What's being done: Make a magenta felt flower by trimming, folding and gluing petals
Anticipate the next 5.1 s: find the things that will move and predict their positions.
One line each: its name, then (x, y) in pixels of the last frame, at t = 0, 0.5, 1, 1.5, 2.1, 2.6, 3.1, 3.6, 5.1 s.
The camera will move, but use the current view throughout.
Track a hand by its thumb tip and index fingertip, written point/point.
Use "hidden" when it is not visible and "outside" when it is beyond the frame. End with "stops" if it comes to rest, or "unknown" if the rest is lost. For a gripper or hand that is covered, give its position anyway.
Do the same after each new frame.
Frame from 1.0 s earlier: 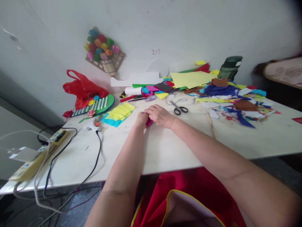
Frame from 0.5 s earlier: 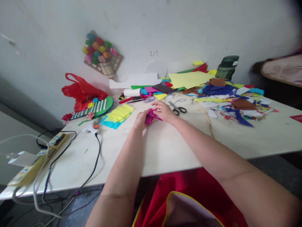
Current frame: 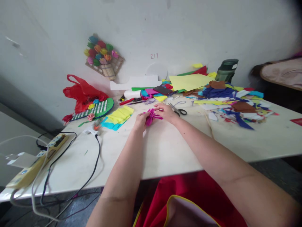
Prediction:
magenta felt flower: (151, 117) (151, 116) (153, 119) (152, 114) (153, 111) (153, 111) (155, 112) (155, 111) (152, 117)
left hand: (151, 112)/(150, 113) (149, 110)/(150, 112) (153, 111)/(152, 114) (148, 108)/(147, 110) (148, 107)/(148, 109) (148, 107)/(149, 111) (150, 112)/(149, 112) (150, 111)/(147, 111) (150, 115)/(150, 114)
right hand: (155, 112)/(154, 112) (156, 113)/(155, 114) (156, 115)/(156, 115) (158, 104)/(161, 97) (152, 113)/(153, 114) (154, 112)/(154, 112) (156, 113)/(157, 111) (156, 112)/(156, 110) (152, 118)/(151, 109)

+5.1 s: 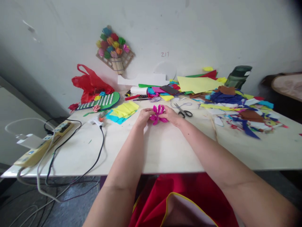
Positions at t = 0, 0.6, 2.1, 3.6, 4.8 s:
right hand: (158, 116)/(157, 107) (159, 111)/(157, 109) (161, 112)/(161, 113) (159, 115)/(160, 117) (158, 116)/(158, 117)

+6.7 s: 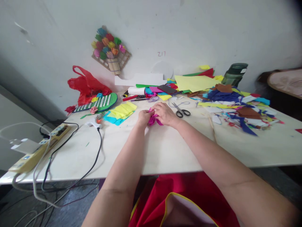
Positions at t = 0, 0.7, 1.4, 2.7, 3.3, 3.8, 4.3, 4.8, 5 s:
left hand: (156, 113)/(152, 115) (153, 107)/(152, 109) (152, 108)/(151, 110) (152, 110)/(151, 106) (156, 107)/(153, 110) (152, 112)/(151, 111) (153, 113)/(152, 109) stops
right hand: (155, 115)/(152, 117) (159, 111)/(154, 103) (158, 112)/(154, 102) (158, 112)/(157, 106) (158, 114)/(155, 106) (157, 115)/(154, 108) (158, 114)/(154, 109) (160, 113)/(156, 106) (160, 113)/(157, 110)

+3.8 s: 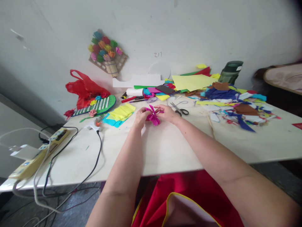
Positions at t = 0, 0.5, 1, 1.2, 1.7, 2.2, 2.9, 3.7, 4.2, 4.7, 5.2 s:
left hand: (151, 113)/(150, 112) (151, 114)/(150, 110) (152, 114)/(152, 110) (152, 114)/(153, 110) (153, 114)/(153, 110) (153, 113)/(153, 110) (152, 114)/(154, 111) (159, 116)/(155, 115) (159, 119)/(156, 116) (158, 118)/(156, 116) (157, 117)/(155, 116)
right hand: (156, 115)/(153, 108) (156, 114)/(153, 110) (158, 114)/(155, 107) (159, 114)/(156, 111) (158, 113)/(157, 112) (157, 111)/(157, 114) (158, 114)/(158, 116) (159, 113)/(159, 115) (159, 113)/(159, 114) stops

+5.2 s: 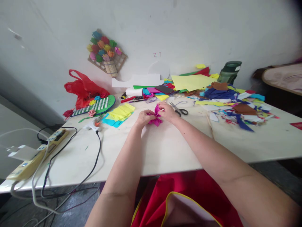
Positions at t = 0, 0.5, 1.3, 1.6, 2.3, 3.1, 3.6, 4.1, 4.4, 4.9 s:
left hand: (156, 117)/(155, 116) (156, 118)/(155, 116) (157, 118)/(156, 117) (156, 118)/(155, 117) (155, 111)/(151, 118) (153, 114)/(152, 118) (152, 115)/(150, 119) (152, 114)/(149, 119) (152, 116)/(149, 118) (152, 111)/(150, 115)
right hand: (159, 112)/(158, 113) (158, 115)/(157, 115) (158, 116)/(158, 117) (157, 116)/(156, 116) (156, 114)/(157, 116) (157, 116)/(157, 117) (155, 117)/(155, 119) (156, 117)/(154, 119) (156, 116)/(155, 117) (157, 114)/(155, 115)

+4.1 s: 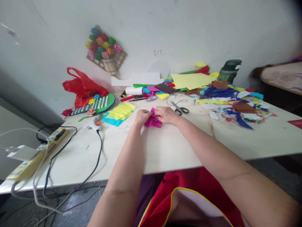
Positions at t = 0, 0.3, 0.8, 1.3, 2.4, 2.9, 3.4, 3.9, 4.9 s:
magenta felt flower: (153, 119) (154, 117) (154, 116) (155, 111) stops
right hand: (157, 116)/(155, 118) (156, 115)/(156, 115) (158, 113)/(156, 114) (160, 109)/(159, 109) (159, 110)/(157, 110) (160, 112)/(158, 111) (160, 111)/(158, 112) (162, 112)/(159, 114) (160, 113)/(159, 113)

